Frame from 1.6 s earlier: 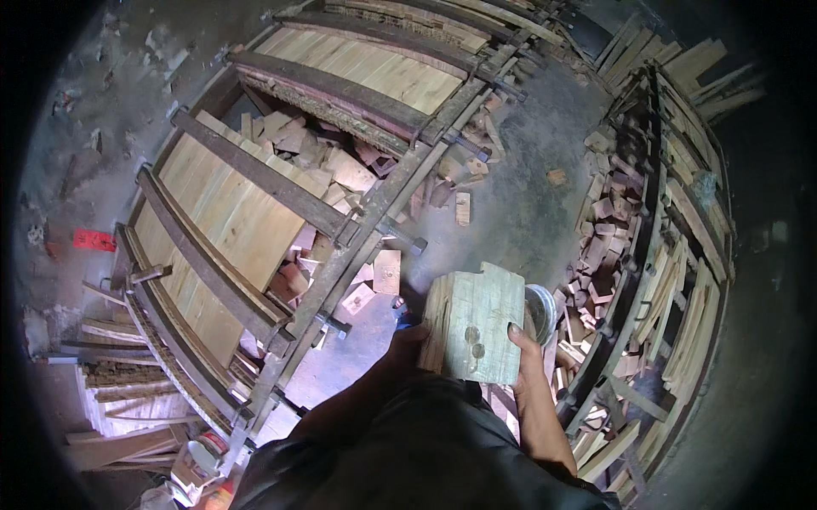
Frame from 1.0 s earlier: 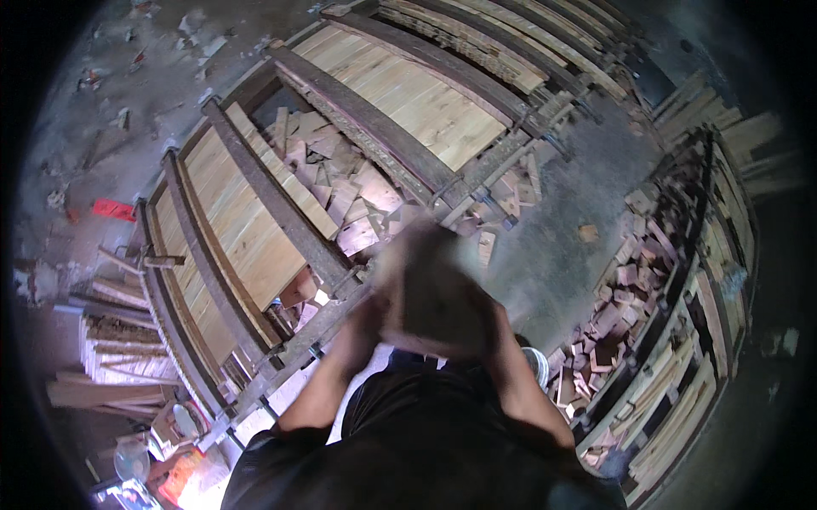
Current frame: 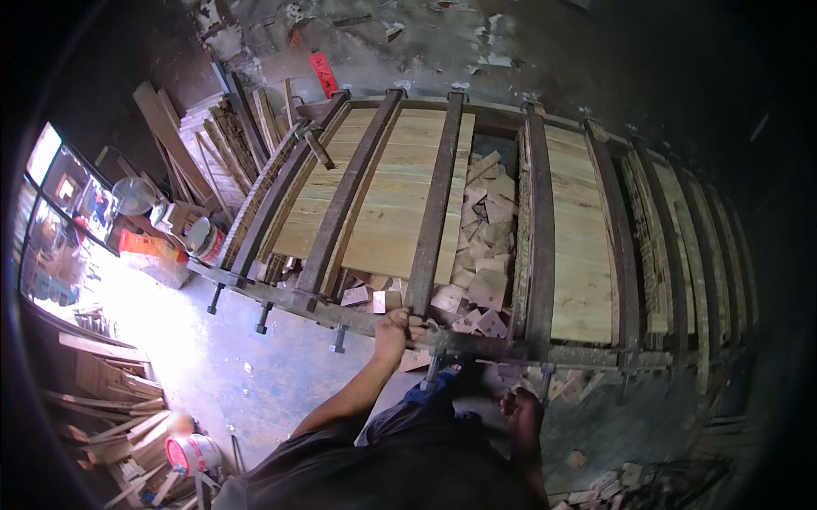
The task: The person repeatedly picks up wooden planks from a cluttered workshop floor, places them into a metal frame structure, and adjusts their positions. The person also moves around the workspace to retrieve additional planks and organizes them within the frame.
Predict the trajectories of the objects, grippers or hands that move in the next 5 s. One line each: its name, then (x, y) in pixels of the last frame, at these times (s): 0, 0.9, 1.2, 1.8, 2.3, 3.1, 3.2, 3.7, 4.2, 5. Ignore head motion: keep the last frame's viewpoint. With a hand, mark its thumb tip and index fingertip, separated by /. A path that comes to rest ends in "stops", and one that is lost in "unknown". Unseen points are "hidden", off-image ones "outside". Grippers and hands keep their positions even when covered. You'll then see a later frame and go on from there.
wooden-handled hammer: (317, 148) (317, 148) (317, 148) (313, 147) (315, 160) (293, 148) (304, 139) (624, 313) (677, 346) (662, 292)
left hand: (403, 310)/(414, 318) (326, 184)/(311, 187) (331, 170)/(322, 179) (320, 164)/(313, 169) (299, 160)/(283, 164) (275, 147)/(263, 145) (277, 139)/(266, 138) (593, 324)/(593, 312) (509, 392)/(510, 379) (542, 274)/(518, 248)
right hand: (519, 395)/(515, 392) (535, 290)/(564, 283) (541, 298)/(562, 284) (540, 299)/(570, 287) (531, 292)/(560, 287) (523, 287)/(550, 278) (527, 280)/(554, 274) (599, 294)/(592, 293) (667, 336)/(667, 335) (649, 304)/(648, 305)

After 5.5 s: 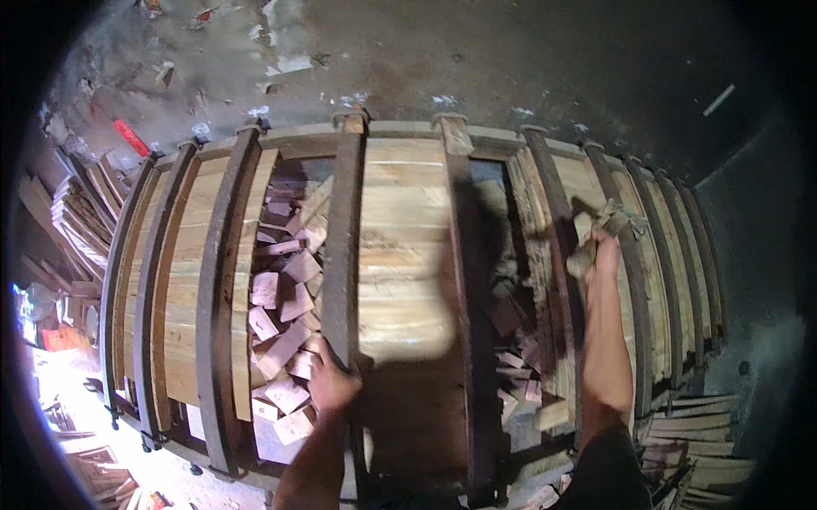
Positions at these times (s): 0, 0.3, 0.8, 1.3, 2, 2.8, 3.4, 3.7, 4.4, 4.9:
wooden-handled hammer: (600, 238) (462, 185) (450, 179) (294, 131) (222, 161) (327, 130) (400, 219) (411, 229) stops
wide wooden wedge: (456, 136) (456, 136) (456, 136) (456, 136) (456, 136) (456, 136) (456, 136) (450, 128) (459, 127) (472, 132)
left hand: (353, 367)/(317, 339) (356, 368)/(319, 342) (361, 371)/(324, 345) (357, 377)/(326, 347) (365, 380)/(329, 351) (372, 381)/(336, 351) (364, 378)/(327, 348) stops
right hand: (594, 230)/(591, 231) (463, 171)/(461, 175) (442, 186)/(443, 193) (331, 151)/(330, 138) (265, 162)/(259, 149) (356, 151)/(352, 136) (396, 241)/(406, 229) (431, 138)/(455, 132) (447, 141)/(467, 135) (474, 144)/(477, 122)

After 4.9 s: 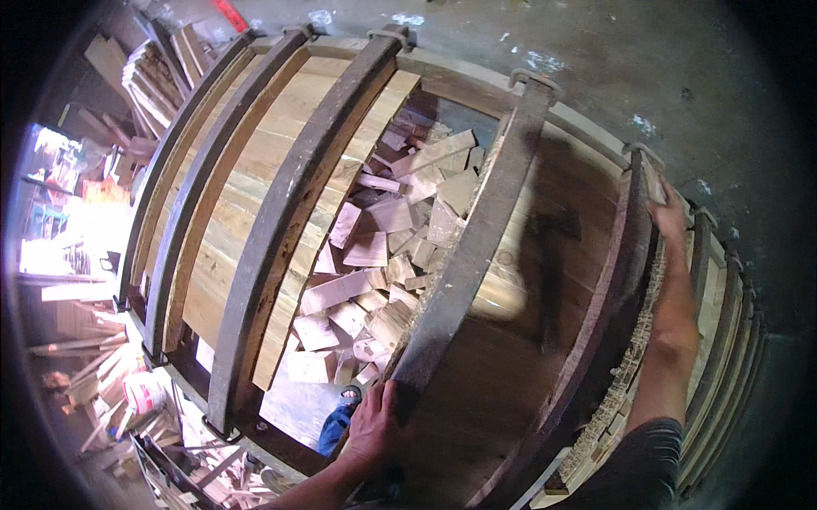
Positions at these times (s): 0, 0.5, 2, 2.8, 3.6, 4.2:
wide wooden wedge: (652, 180) (657, 183) (459, 456) outside hidden hidden
left hand: (414, 422)/(389, 379) (414, 421)/(400, 377) (418, 411)/(392, 374) outside outside outside
right hand: (650, 197)/(664, 173) (656, 199)/(665, 180) (483, 457)/(490, 430) outside (334, 477)/(325, 467) (329, 481)/(320, 474)

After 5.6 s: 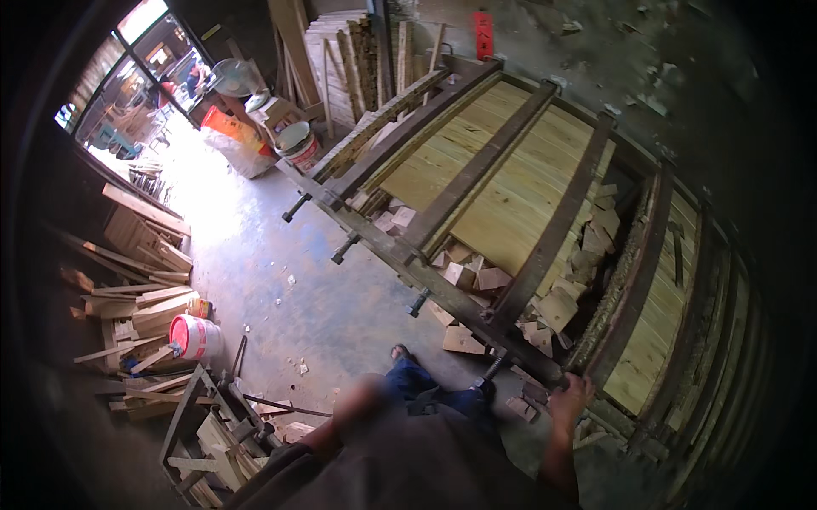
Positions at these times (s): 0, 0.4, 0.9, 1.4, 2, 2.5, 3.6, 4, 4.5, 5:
square metal tube bar: (415, 127) (415, 127) (415, 127) (401, 133) (384, 158) (355, 197) (295, 268) (285, 275) (277, 238) (280, 180)
left hand: (376, 393)/(374, 375) (351, 339)/(350, 328) (254, 300)/(253, 296) (239, 266)/(239, 261) (247, 205)/(254, 200) (259, 187)/(270, 184) (297, 249)/(304, 253) (263, 284)/(269, 287) (235, 247)/(240, 251) (261, 176)/(267, 181)
right hand: (565, 387)/(571, 375) (468, 330)/(472, 321) (350, 219)/(356, 221) (343, 220)/(366, 219) (316, 258)/(324, 264) (302, 247)/(315, 251) (220, 335)/(229, 341) (193, 336)/(198, 346) (195, 322)/(203, 329) (212, 254)/(221, 258)

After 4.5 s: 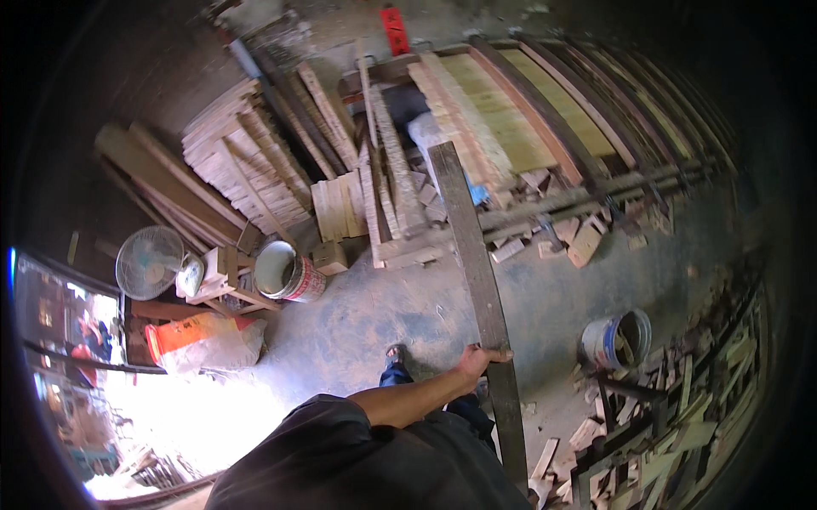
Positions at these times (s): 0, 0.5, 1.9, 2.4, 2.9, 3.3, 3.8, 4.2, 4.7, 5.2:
square metal tube bar: (488, 312) (369, 289) (305, 143) (277, 98) (271, 93) (275, 98) (282, 101) stops
small glued wooden panel: (340, 207) (340, 207) (340, 207) (340, 207) (340, 207) (340, 207) (340, 207) (343, 204) (352, 230) (351, 235)
left hand: (506, 355)/(505, 355) (370, 297)/(376, 297) (273, 129)/(284, 126) (268, 87)/(258, 89) (262, 62)/(241, 57) (267, 54)/(259, 46) (267, 56)/(257, 47) (319, 173)/(318, 164) (331, 195)/(331, 187) (331, 199)/(335, 195)
right hand: (526, 478)/(540, 467) (469, 413)/(479, 400) (276, 109)/(275, 118) (309, 165)/(312, 169) (386, 270)/(393, 271) (354, 216)/(364, 217) (363, 244)/(372, 248) (394, 137)/(408, 127) (395, 144)/(410, 129) (399, 147)/(412, 130)

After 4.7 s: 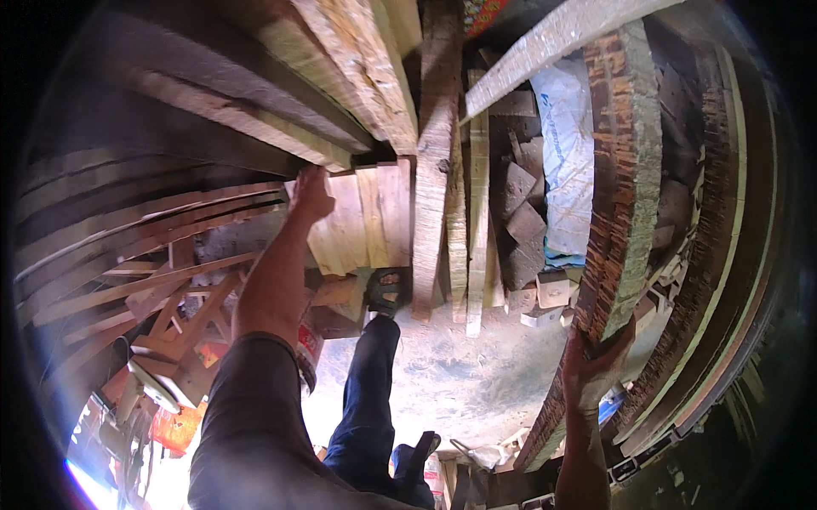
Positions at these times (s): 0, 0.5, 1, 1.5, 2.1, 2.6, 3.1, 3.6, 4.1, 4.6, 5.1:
small glued wooden panel: (360, 217) (362, 239) (299, 257) hidden hidden hidden hidden hidden hidden hidden hidden
long wooden plank: (434, 172) (434, 172) (434, 172) (434, 172) (422, 161) (403, 165) (202, 58) outside stops
wooden plank with a slot-shaped knot: (457, 217) (457, 217) (457, 217) (457, 217) (457, 217) (457, 217) (457, 217) (457, 217) (437, 180) (342, 213) (176, 83)
small wooden block: hidden hidden hidden hidden hidden hidden (451, 227) (430, 194) (426, 201) (421, 208) (421, 208)
left hand: (326, 197)/(323, 168) (333, 229)/(339, 209) (267, 289)/(269, 274) (279, 280)/(270, 253) (450, 166)/(415, 159) (437, 252)/(397, 232) (309, 139)/(240, 119) (445, 208)/(433, 202) (455, 191)/(439, 181) (441, 271)/(427, 254) (296, 164)/(244, 145)

